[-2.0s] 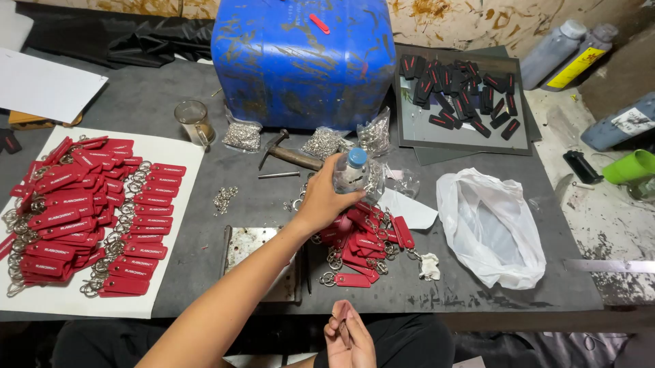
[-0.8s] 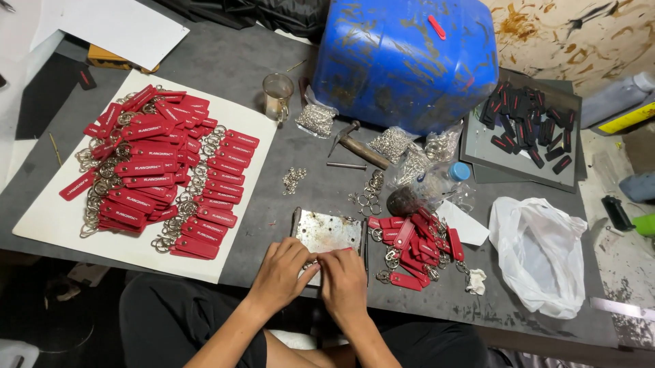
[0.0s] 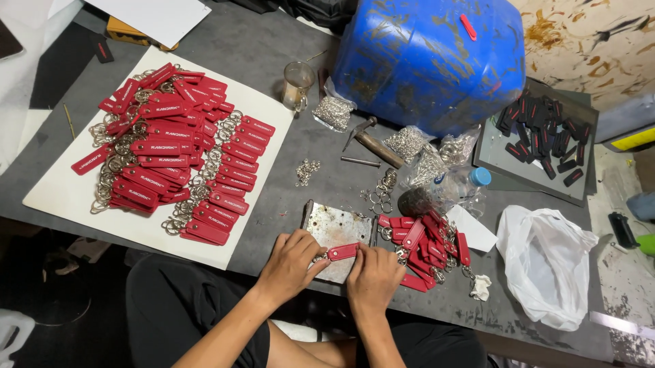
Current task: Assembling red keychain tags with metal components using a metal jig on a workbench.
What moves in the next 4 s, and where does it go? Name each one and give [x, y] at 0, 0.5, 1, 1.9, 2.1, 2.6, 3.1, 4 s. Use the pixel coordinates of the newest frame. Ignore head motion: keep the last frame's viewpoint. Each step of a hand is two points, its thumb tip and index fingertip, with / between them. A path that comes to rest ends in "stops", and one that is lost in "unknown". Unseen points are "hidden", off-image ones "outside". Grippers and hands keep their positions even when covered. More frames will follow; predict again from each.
right hand: [361, 250]/[361, 248] [350, 249]/[352, 249] [377, 250]/[375, 246] [357, 255]/[358, 248] [351, 256]/[349, 250] [344, 256]/[343, 250] [333, 259]/[333, 253] [344, 258]/[344, 255]

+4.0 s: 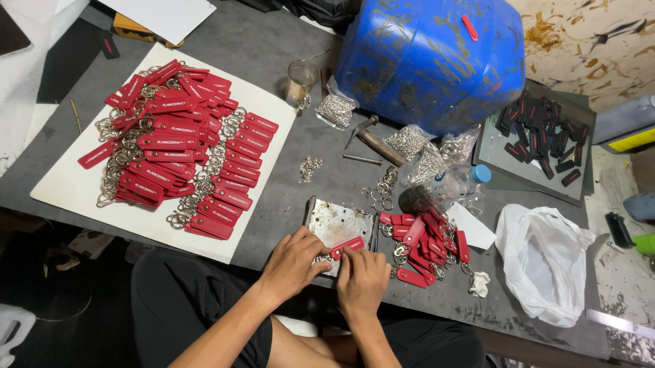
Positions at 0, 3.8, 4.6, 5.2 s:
right hand: [345, 253]/[345, 250] [372, 259]/[371, 253] [347, 255]/[347, 248] [343, 257]/[345, 250]

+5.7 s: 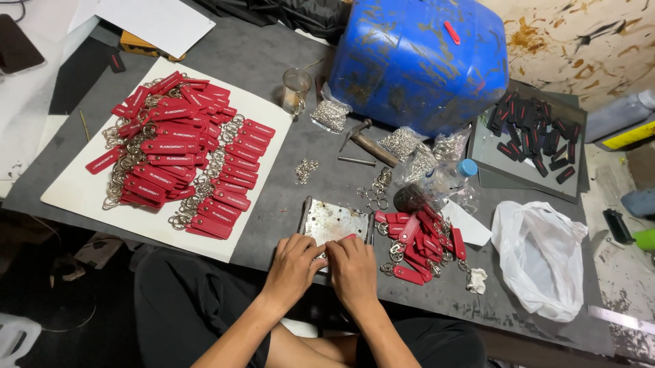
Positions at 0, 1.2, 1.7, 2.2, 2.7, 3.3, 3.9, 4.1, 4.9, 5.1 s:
red keychain tag with metal clasp: [339, 243] [337, 263] [329, 261] [337, 250] stops
left hand: [325, 261]/[325, 249] [321, 262]/[328, 250] [319, 260]/[315, 254] [318, 263]/[309, 264] stops
right hand: [337, 249]/[334, 242] [359, 267]/[357, 259] [339, 262]/[338, 255] [331, 255]/[329, 250] [330, 253]/[329, 248] [325, 260]/[325, 255] [337, 253]/[335, 248] [340, 250]/[339, 245] [340, 242]/[337, 240] [337, 247]/[336, 243]

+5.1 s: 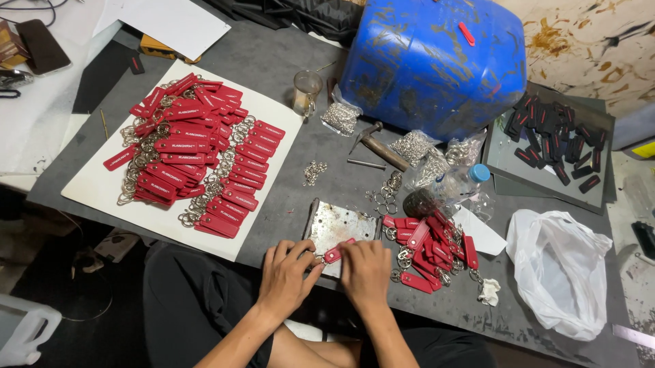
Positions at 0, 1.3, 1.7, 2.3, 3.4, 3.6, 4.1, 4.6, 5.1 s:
red keychain tag with metal clasp: [338, 250] [339, 256] [337, 255] [334, 254] [338, 254] [337, 253] [334, 253] [340, 261] [248, 216]
small pinkish-brown cloth: hidden [365, 264] hidden hidden hidden hidden hidden [363, 251] [350, 285]
left hand: [321, 265]/[314, 267] [326, 263]/[325, 256] [322, 266]/[321, 255] [325, 267]/[318, 259] [324, 269]/[318, 257] [325, 268]/[320, 257] [324, 268]/[318, 259] [324, 268]/[320, 259] [219, 211]/[228, 208]
right hand: [342, 251]/[340, 247] [368, 269]/[365, 262] [352, 261]/[352, 251] [343, 257]/[339, 247] [335, 270]/[332, 258] [354, 250]/[356, 246] [342, 254]/[341, 245] [367, 255]/[363, 249] [354, 284]/[350, 278]

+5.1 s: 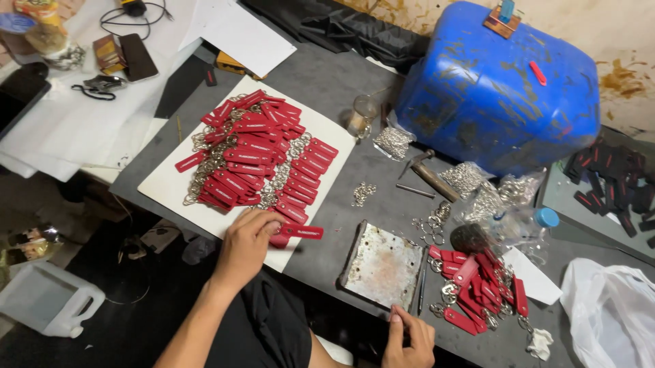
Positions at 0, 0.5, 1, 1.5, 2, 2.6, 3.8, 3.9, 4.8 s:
clear plastic bottle with blue cap: [505, 229] [505, 229] [505, 229] [505, 229] [505, 229] [523, 234] [482, 235] [477, 235] [497, 228]
red keychain tag with metal clasp: [300, 231] [282, 213] stops
small pinkish-brown cloth: [393, 315] [386, 303] [382, 308] [406, 329] [447, 315] [521, 293] [502, 296] [505, 297] [479, 350]
left hand: [276, 225]/[285, 222] [262, 208]/[274, 207] [328, 265]/[334, 261] [415, 326]/[419, 317] [462, 314]/[466, 294] [535, 256]/[536, 218] [476, 240]/[517, 244] [464, 243]/[512, 242] [522, 245]/[510, 202]
right hand: [397, 315]/[393, 308] [389, 303]/[386, 296] [387, 309]/[385, 299] [416, 331]/[407, 316] [453, 317]/[449, 303] [531, 296]/[524, 280] [509, 296]/[502, 286] [512, 299]/[507, 289] [492, 351]/[481, 337]

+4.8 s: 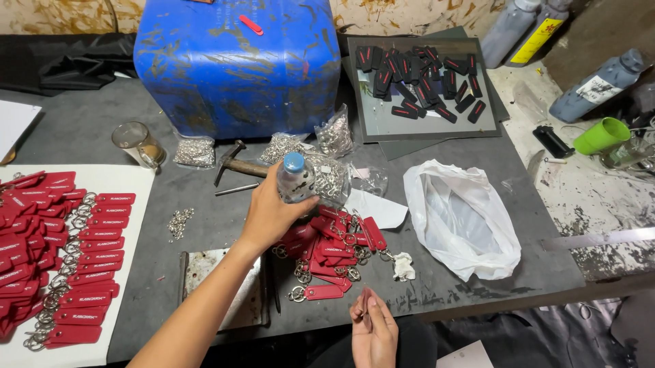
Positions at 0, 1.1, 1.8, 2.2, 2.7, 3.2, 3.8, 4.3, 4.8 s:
red keychain tag with metal clasp: [323, 292] [324, 297] [217, 302] [216, 304] [215, 303] [211, 301] [213, 301] [214, 303] [213, 312]
small pinkish-brown cloth: [363, 305] [364, 311] [251, 311] hidden hidden hidden hidden hidden [236, 293]
left hand: [316, 200]/[294, 163] [305, 303]/[307, 301] [201, 316]/[200, 303] [200, 321]/[201, 310] [200, 323]/[200, 310] [201, 324]/[196, 306] [202, 323]/[191, 307] [202, 324]/[193, 308] [197, 327]/[189, 326]
right hand: [372, 299]/[363, 290] [368, 302]/[362, 294] [256, 310]/[251, 306] [231, 301]/[226, 295] [218, 309]/[216, 303] [213, 301]/[209, 298] [215, 302]/[212, 298] [227, 293]/[225, 289] [240, 293]/[238, 288]

